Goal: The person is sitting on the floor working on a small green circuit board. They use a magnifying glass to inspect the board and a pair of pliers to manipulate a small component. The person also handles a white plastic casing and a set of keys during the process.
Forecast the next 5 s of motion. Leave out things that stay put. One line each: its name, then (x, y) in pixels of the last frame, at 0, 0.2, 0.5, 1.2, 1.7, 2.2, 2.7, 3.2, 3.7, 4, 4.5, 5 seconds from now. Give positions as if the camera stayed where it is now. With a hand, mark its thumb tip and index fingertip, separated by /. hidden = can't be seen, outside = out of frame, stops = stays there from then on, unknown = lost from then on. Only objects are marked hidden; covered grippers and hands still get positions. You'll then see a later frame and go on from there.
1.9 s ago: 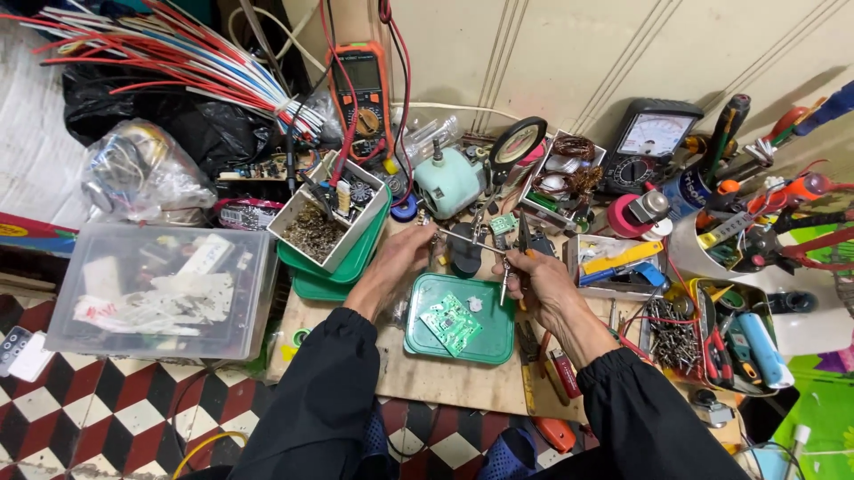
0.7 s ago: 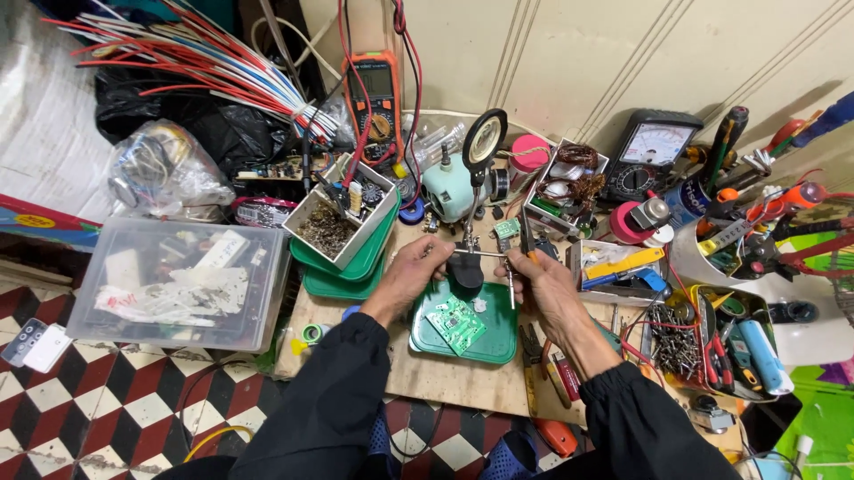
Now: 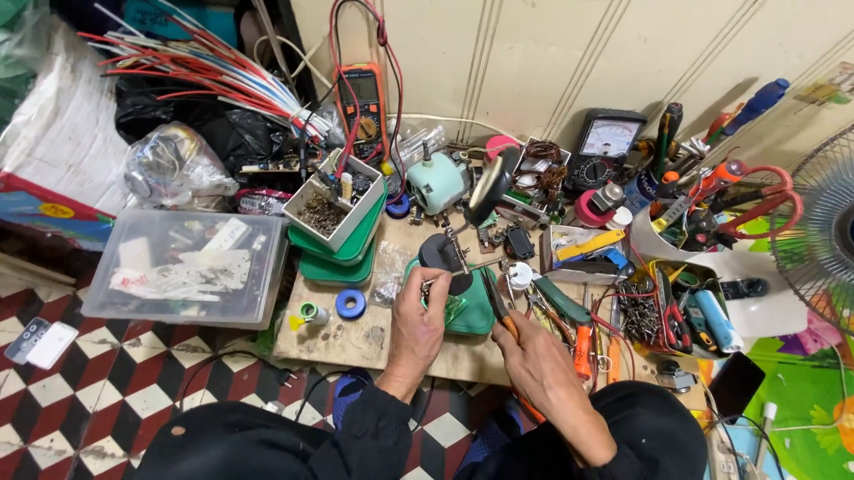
helping-hands magnifier stand: (458, 251) (453, 259) (448, 263) (473, 266) (462, 268) (462, 263) (455, 235) (470, 219) (466, 227) (457, 229) (452, 235) (478, 227)
orange-handled pliers: (507, 323) (500, 323) (490, 329) (499, 331) (488, 326) (488, 323) (481, 284) (486, 264) (476, 270) (476, 286) (611, 297) (716, 325)
left hand: (445, 281)/(443, 283) (442, 294)/(440, 293) (435, 295)/(433, 293) (436, 287)/(442, 287) (423, 278)/(435, 299) (430, 307)/(424, 282) (426, 288)/(420, 269) (429, 241)/(429, 232) (447, 234)/(443, 230) (435, 238)/(432, 237) (424, 247)/(417, 239) (440, 220)/(425, 206)
right hand: (499, 331)/(500, 342) (492, 328)/(488, 330) (471, 327)/(478, 356) (479, 321)/(487, 352) (469, 319)/(476, 343) (464, 313)/(477, 345) (466, 276)/(469, 303) (470, 262)/(467, 282) (463, 266)/(461, 279) (470, 277)/(469, 290) (620, 285)/(592, 290) (704, 321)/(711, 313)

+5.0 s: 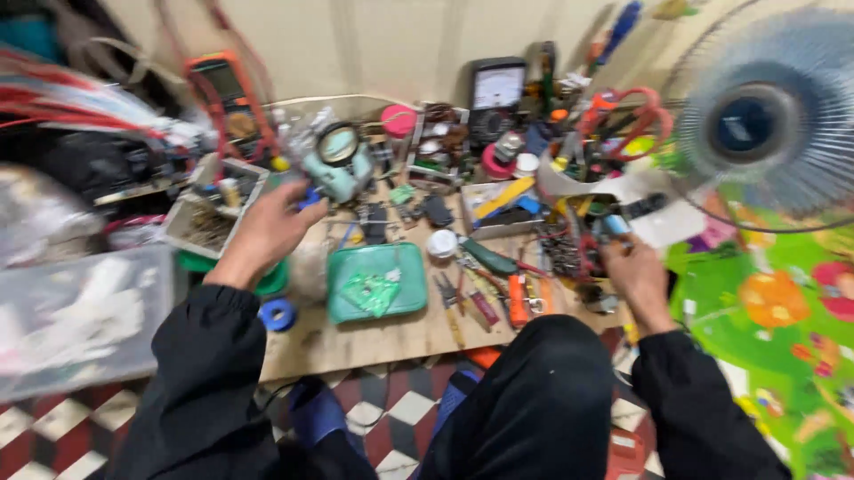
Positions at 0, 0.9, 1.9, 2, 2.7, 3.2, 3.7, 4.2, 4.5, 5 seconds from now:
helping-hands magnifier stand: (370, 211) (352, 218) (371, 227) (370, 226) (369, 228) (369, 227) stops
orange-handled pliers: (617, 251) (596, 262) stops
left hand: (324, 212)/(309, 201) (355, 242)/(336, 217) (374, 263)/(364, 228) (373, 263)/(362, 228) (372, 262)/(360, 228) (371, 256)/(359, 228) (366, 253)/(358, 229) (359, 251)/(357, 230) (362, 226)/(354, 220) (361, 226)/(355, 226)
right hand: (604, 250)/(611, 240) (385, 237)/(393, 220) (396, 245)/(386, 242) (392, 245)/(385, 246) (385, 240)/(379, 243) (382, 246)/(379, 248) (376, 246)/(379, 251) (377, 242)/(373, 240) (383, 207)/(383, 220) (387, 215)/(389, 224)

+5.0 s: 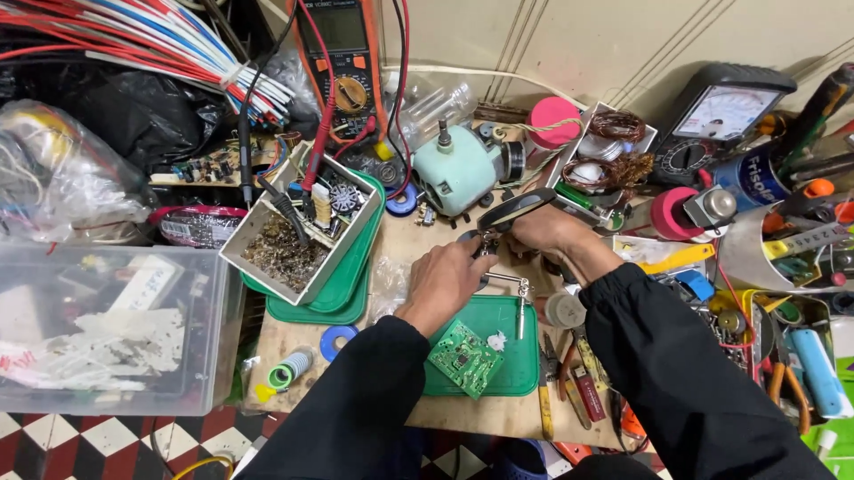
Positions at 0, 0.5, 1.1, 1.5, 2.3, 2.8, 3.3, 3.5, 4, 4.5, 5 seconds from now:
green circuit board: (464, 357) (464, 357) (482, 342) (488, 357) (454, 421) (469, 362) (469, 342) stops
small white component: (496, 341) (496, 341) (496, 341) (496, 341) (502, 349) (518, 356) (515, 378) (506, 375) (465, 381) (448, 387) (437, 371)
left hand: (491, 259)/(476, 245) (481, 261)/(473, 235) (481, 374)/(465, 301) (482, 400)/(480, 314) (441, 467)/(454, 412) (459, 404)/(468, 350) (504, 383)/(512, 363) (498, 385)/(501, 359) (454, 381)/(463, 367) (434, 386)/(450, 376) (423, 417)/(439, 403)
right hand: (512, 231)/(512, 244) (579, 238)/(574, 231) outside (555, 358)/(547, 344) (503, 365)/(513, 344) (518, 363)/(518, 358) (518, 380)/(519, 365) (509, 377)/(508, 365) (489, 396)/(473, 369) (449, 406)/(447, 374) (436, 439)/(431, 399)

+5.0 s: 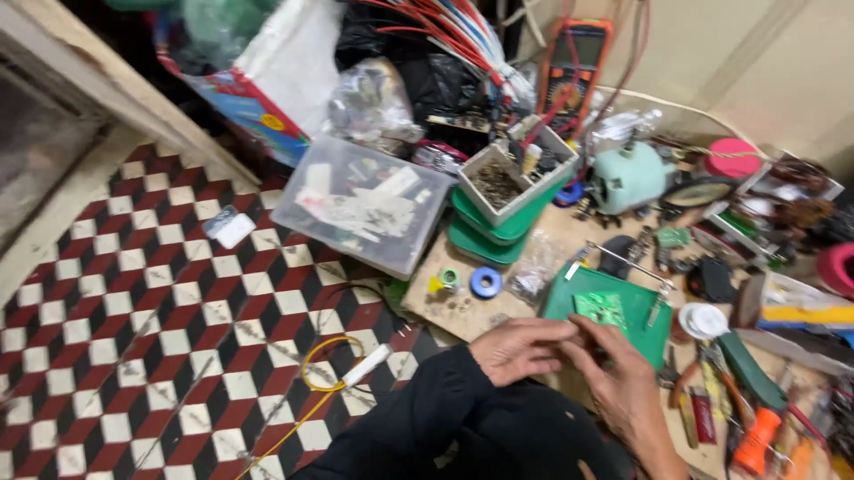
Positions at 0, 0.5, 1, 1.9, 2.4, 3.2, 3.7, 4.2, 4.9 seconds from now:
small white component: (579, 305) (567, 300) (557, 295) stops
translucent storage box lid: (363, 203) (363, 203) (363, 203) (363, 203) (363, 203) (345, 189) (340, 158) (332, 165) (334, 162)
small white hinged plastic case: (318, 180) (318, 180) (318, 180) (318, 180) (318, 180) (318, 180) (301, 176) (287, 188) (365, 298)
left hand: (562, 331)/(571, 333) (543, 302)/(542, 299) (557, 300)/(555, 291) (527, 306)/(526, 299) (312, 234)/(320, 247) (316, 204)/(315, 224) (294, 179)/(287, 186) (297, 196)/(280, 197) (371, 317)/(349, 280)
right hand: (568, 352)/(570, 321) (649, 360)/(646, 346) (656, 365)/(651, 353) (648, 356)/(645, 348) (414, 276)/(418, 267) (386, 267)/(386, 232) (388, 195)/(383, 176) (386, 206)/(386, 183) (392, 209)/(398, 182)

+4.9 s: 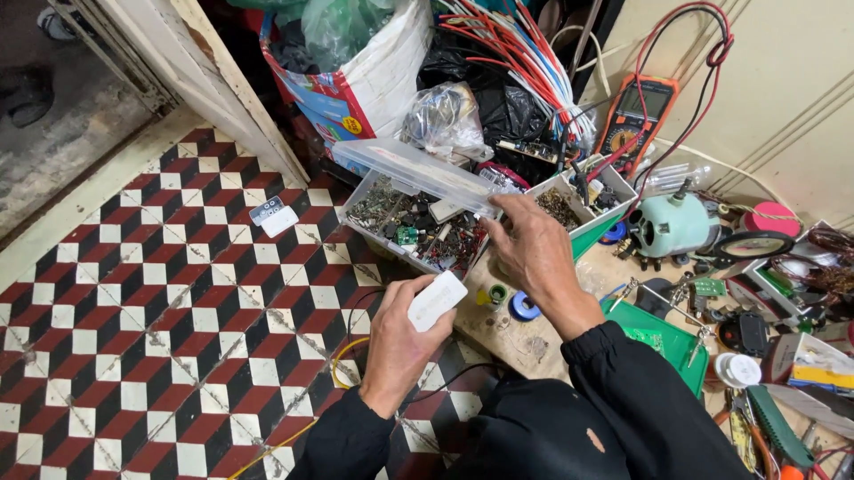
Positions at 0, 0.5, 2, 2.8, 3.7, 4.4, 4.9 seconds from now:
translucent storage box lid: (420, 175) (425, 211) stops
small white hinged plastic case: (436, 301) (489, 314) (660, 358) (599, 393) (565, 339) (577, 339) (585, 356)
left hand: (448, 318)/(432, 280) (513, 338)/(492, 294) (671, 369)/(661, 309) (579, 403)/(602, 359) (554, 313)/(554, 319) (556, 314)/(560, 317) (563, 323)/(566, 323)
right hand: (487, 224)/(494, 202) (535, 295)/(523, 280) (681, 393)/(688, 388) (642, 413)/(643, 398) (616, 343)/(616, 339) (623, 355)/(616, 352) (651, 341)/(610, 363)

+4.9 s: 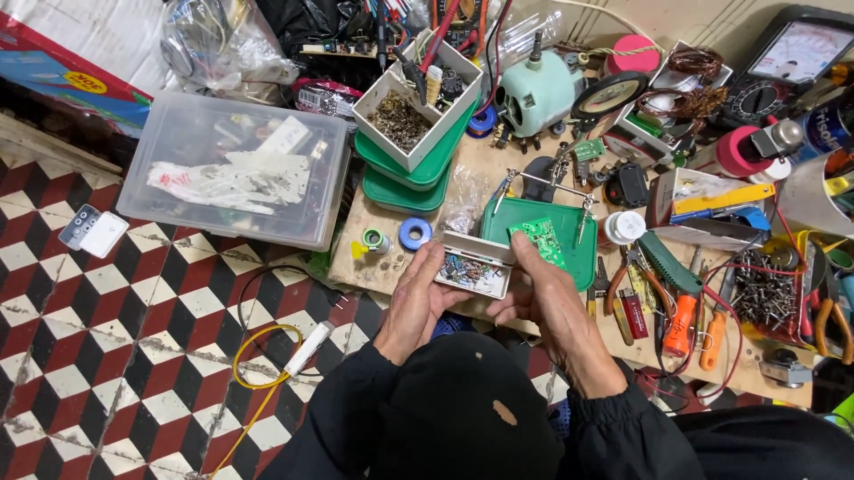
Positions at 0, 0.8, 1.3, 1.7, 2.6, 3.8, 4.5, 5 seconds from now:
small white hinged plastic case: (474, 265) (435, 280) (235, 278) (256, 252) (393, 245) (588, 251) (541, 258) (519, 271)
left hand: (438, 243)/(448, 237) (423, 290)/(415, 249) (209, 271)/(207, 258) (234, 238)/(224, 219) (378, 255)/(375, 209) (576, 279)/(576, 204) (511, 261)/(503, 223) (515, 273)/(501, 234)
right hand: (521, 233)/(498, 264) (457, 290)/(456, 269) (313, 227)/(334, 225) (314, 214)/(327, 222) (400, 281)/(397, 233) (629, 284)/(619, 252) (589, 274)/(569, 270) (562, 272)/(564, 256)

